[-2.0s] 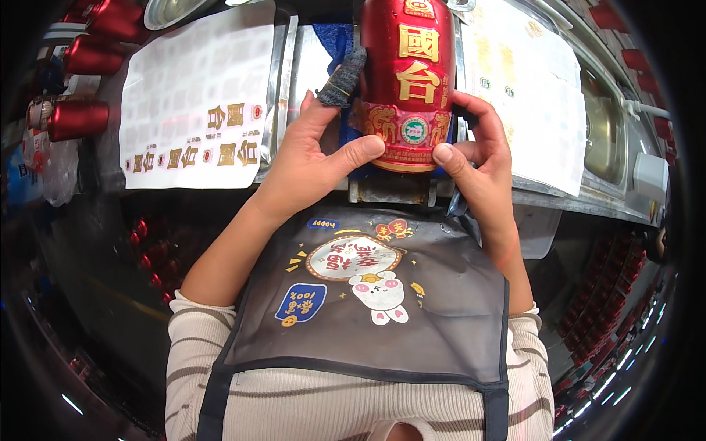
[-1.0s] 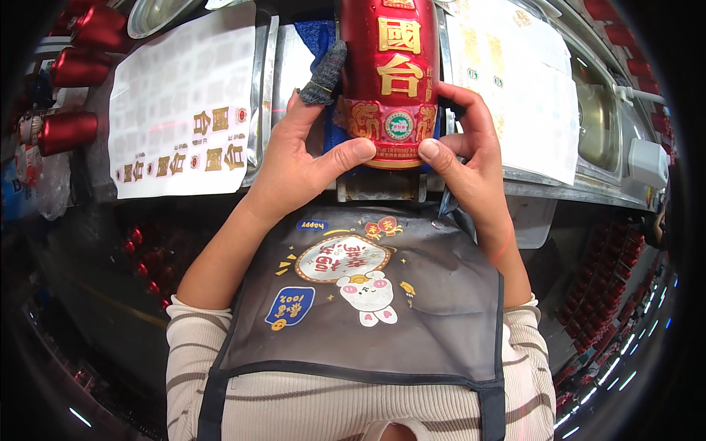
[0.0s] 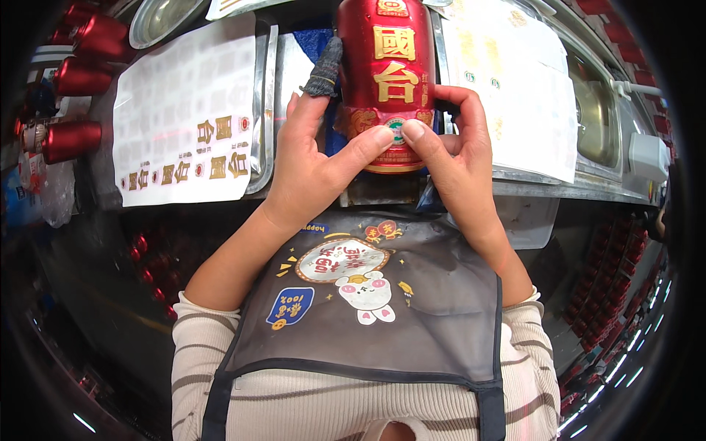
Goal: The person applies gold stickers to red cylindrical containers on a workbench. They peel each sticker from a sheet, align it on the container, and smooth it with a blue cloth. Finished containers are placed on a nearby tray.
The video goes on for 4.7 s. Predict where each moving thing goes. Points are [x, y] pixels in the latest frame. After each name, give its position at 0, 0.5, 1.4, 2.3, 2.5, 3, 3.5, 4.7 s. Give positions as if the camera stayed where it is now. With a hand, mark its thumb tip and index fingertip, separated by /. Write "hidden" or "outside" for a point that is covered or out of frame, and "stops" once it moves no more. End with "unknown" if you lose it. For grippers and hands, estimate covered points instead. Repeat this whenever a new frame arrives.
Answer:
blue scraper pad: [428, 196] [389, 162] [476, 142] [471, 157] [444, 150] [455, 159] [454, 155] [440, 55]
left hand: [388, 137]/[363, 79] [366, 164]/[337, 85] [373, 165]/[345, 83] [391, 174]/[367, 89] [395, 182]/[355, 94] [381, 175]/[354, 81] [390, 125]/[352, 65] [338, 162]/[351, 115]
right hand: [408, 121]/[429, 92] [401, 155]/[420, 120] [462, 140]/[479, 127] [466, 134]/[474, 126] [453, 130]/[457, 118] [459, 148]/[472, 129] [447, 149]/[471, 134] [425, 65]/[435, 43]

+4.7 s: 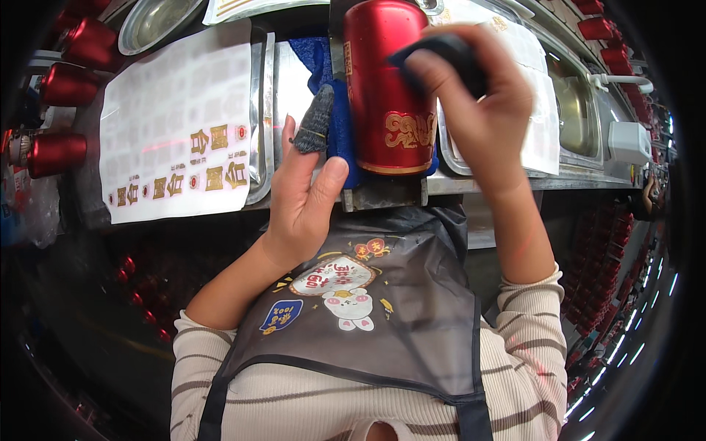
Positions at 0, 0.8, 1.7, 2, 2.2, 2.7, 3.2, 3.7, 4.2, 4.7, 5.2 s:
blue scraper pad: [441, 64] [428, 154] [447, 156] [453, 155] [416, 155] [486, 139] [460, 159] [455, 140] [446, 147] [436, 155] [449, 168]
left hand: [343, 168]/[353, 122] [371, 183]/[351, 97] [358, 173]/[368, 128] [359, 170]/[371, 130] [372, 175]/[358, 116] [381, 175]/[359, 113] [377, 180]/[346, 111] [389, 175]/[357, 108] [386, 174]/[363, 108] [385, 169]/[351, 88] [388, 167]/[369, 86]
right hand: [427, 73]/[437, 53] [423, 156]/[441, 133] [437, 154]/[450, 144] [435, 155]/[450, 141] [410, 147]/[432, 127] [485, 122]/[488, 119] [458, 116]/[456, 128] [453, 135]/[465, 123] [449, 134]/[462, 119] [436, 185]/[440, 165] [426, 179]/[441, 161]

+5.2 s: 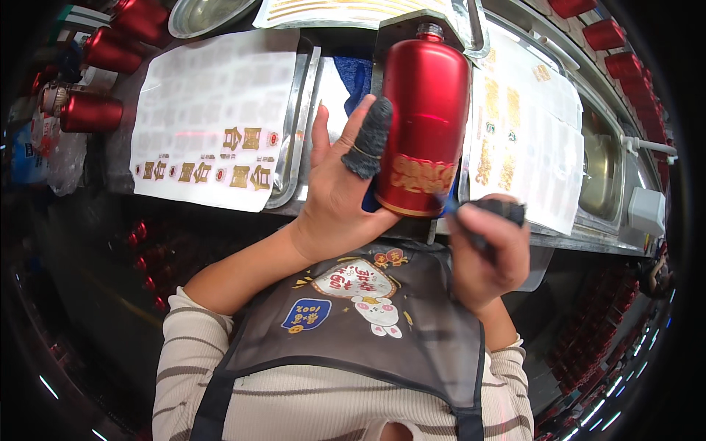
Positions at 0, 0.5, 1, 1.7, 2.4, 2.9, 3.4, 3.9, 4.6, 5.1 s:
red bottle with gold lettering: [424, 123] [423, 120] [434, 127] [151, 366] [229, 385] [223, 375] [215, 384] [215, 384] [215, 384] hidden
blue scraper pad: [458, 214] [443, 183] hidden hidden hidden hidden hidden hidden hidden hidden
plain red bottle: [90, 112] [90, 112] [90, 112] [90, 112] [90, 112] [90, 112] [90, 112] [90, 112] [90, 112] [76, 104]
left hand: [404, 199]/[400, 121] [420, 222]/[427, 122] [443, 24]/[420, 30] [168, 311]/[166, 316] [226, 378]/[229, 382] [225, 378]/[225, 381] [196, 342]/[190, 347] [181, 310]/[172, 313] [129, 226]/[119, 227] [90, 73]/[61, 101]
right hand: [436, 218]/[450, 208] [442, 213]/[454, 199] [422, 198]/[474, 128] [298, 218]/[246, 213] [392, 155]/[397, 150] [388, 155]/[394, 149] [380, 168]/[386, 163] [324, 214]/[330, 206] [426, 166]/[419, 152] [477, 202]/[477, 188]

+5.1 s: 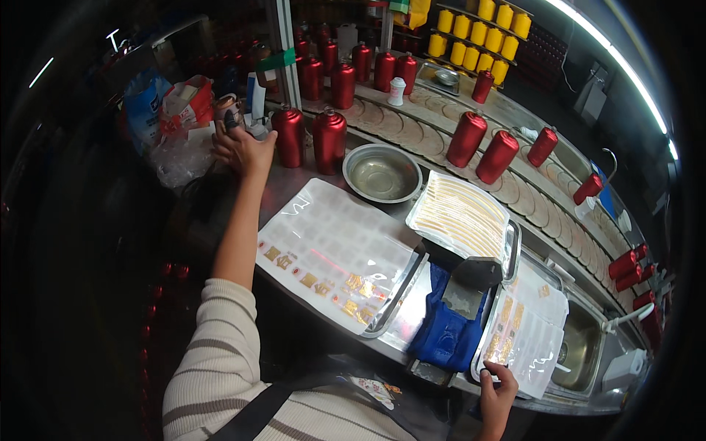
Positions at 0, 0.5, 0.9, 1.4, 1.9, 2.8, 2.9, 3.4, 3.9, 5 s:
blue scraper pad: hidden hidden hidden hidden [554, 207] [508, 179] [500, 165] [516, 178] [545, 199] hidden
plain red bottle: [245, 143] [285, 193] [453, 331] [457, 316] [465, 309] stops
plain red bottle: [312, 79] [312, 79] [312, 79] [312, 79] [312, 79] [435, 129] [445, 130] [481, 151] [309, 168] [236, 162]
plain red bottle: [343, 85] [343, 85] [343, 85] [343, 85] [343, 85] [343, 85] [495, 151] [518, 161] [541, 181] [418, 140]
left hand: [272, 136]/[240, 126] [288, 170]/[264, 156] [484, 318]/[458, 285] [476, 309]/[462, 274] [462, 283]/[444, 254] [464, 106]/[448, 104] [471, 111]/[457, 108] [499, 130]/[487, 128] [318, 126]/[318, 125] [282, 132]/[259, 125]
right hand: [484, 372]/[486, 364] [471, 341]/[481, 318] [429, 374]/[482, 324] [436, 364]/[479, 317] [558, 183]/[579, 180] [500, 149]/[521, 141] [492, 137]/[517, 133] [511, 153]/[530, 154] [539, 172]/[557, 174] [455, 143]/[464, 110]

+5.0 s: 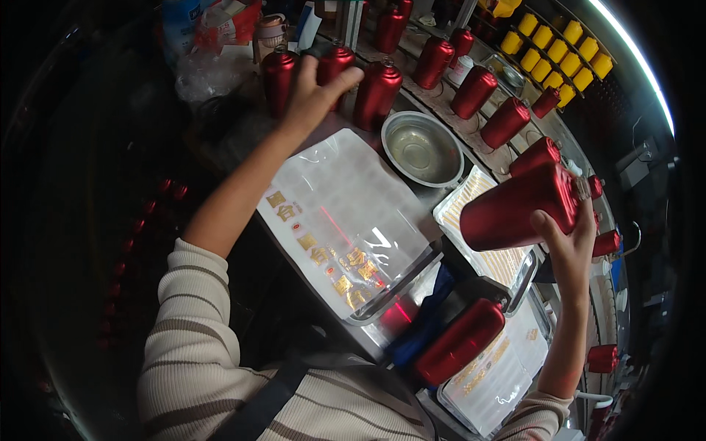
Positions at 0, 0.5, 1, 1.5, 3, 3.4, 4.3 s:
blue scraper pad: hidden hidden [498, 409] [481, 388] hidden [446, 394] [443, 394]
plain red bottle: [521, 209] [270, 99] [259, 103] [269, 115] stops
left hand: [361, 86]/[335, 64] [294, 106]/[258, 71] [281, 99]/[238, 86] [431, 214]/[409, 199] [417, 332]/[429, 312] [429, 328]/[442, 305] [427, 329]/[441, 307]
right hand: [541, 214]/[561, 176] [475, 250]/[519, 180] [527, 364]/[533, 350] [498, 346]/[505, 333] [449, 360]/[451, 360] [456, 355]/[456, 362] [454, 357]/[455, 363]

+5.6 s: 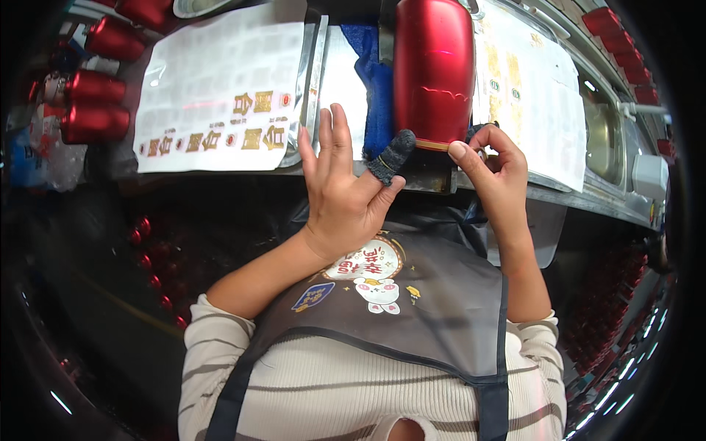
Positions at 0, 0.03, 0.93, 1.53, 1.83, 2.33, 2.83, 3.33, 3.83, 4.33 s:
blue scraper pad: [473, 211] [472, 211] [478, 208] [487, 218] [490, 212] [482, 210] [498, 226] [493, 215] [485, 218] [491, 216]
thin gold sticker strip: [431, 146] [431, 146] [421, 145] [429, 149] [438, 149] [437, 148] [434, 152] [448, 151] [429, 148] [440, 150]
left hand: [401, 185]/[390, 164] [399, 184]/[386, 165] [417, 170]/[422, 151] [379, 172]/[386, 139] [380, 166]/[407, 144] [422, 150]/[441, 107] [377, 169]/[384, 140] [387, 164]/[420, 149] [410, 161]/[415, 108] [385, 167]/[402, 151]
right hand: [450, 146]/[472, 161] [450, 146]/[471, 160] [461, 147]/[468, 156] [464, 156]/[467, 164] [466, 153]/[468, 159] [460, 152]/[463, 157] [476, 166]/[480, 170] [474, 155]/[475, 159] [464, 157]/[467, 161] [468, 157]/[472, 162]

